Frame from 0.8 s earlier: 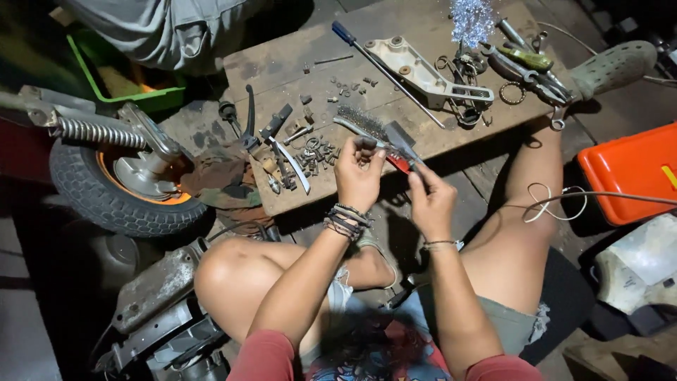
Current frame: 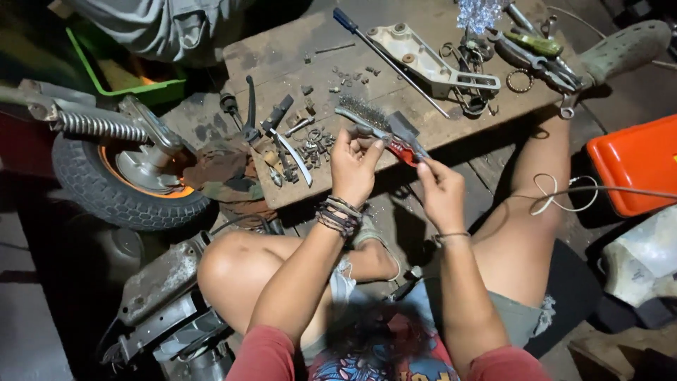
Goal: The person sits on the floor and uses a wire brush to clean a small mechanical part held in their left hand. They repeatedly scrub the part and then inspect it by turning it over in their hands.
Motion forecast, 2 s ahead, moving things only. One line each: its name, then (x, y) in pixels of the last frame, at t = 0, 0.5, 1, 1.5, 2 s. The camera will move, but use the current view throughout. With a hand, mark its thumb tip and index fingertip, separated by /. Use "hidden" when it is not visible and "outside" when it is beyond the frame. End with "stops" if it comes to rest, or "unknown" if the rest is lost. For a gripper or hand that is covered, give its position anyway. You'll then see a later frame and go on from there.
left hand: (379, 143)/(367, 131) (382, 146)/(370, 134) (386, 153)/(374, 142) stops
right hand: (426, 169)/(420, 161) (426, 166)/(410, 166) (416, 172)/(406, 170) (428, 168)/(414, 166) (416, 170)/(400, 172)

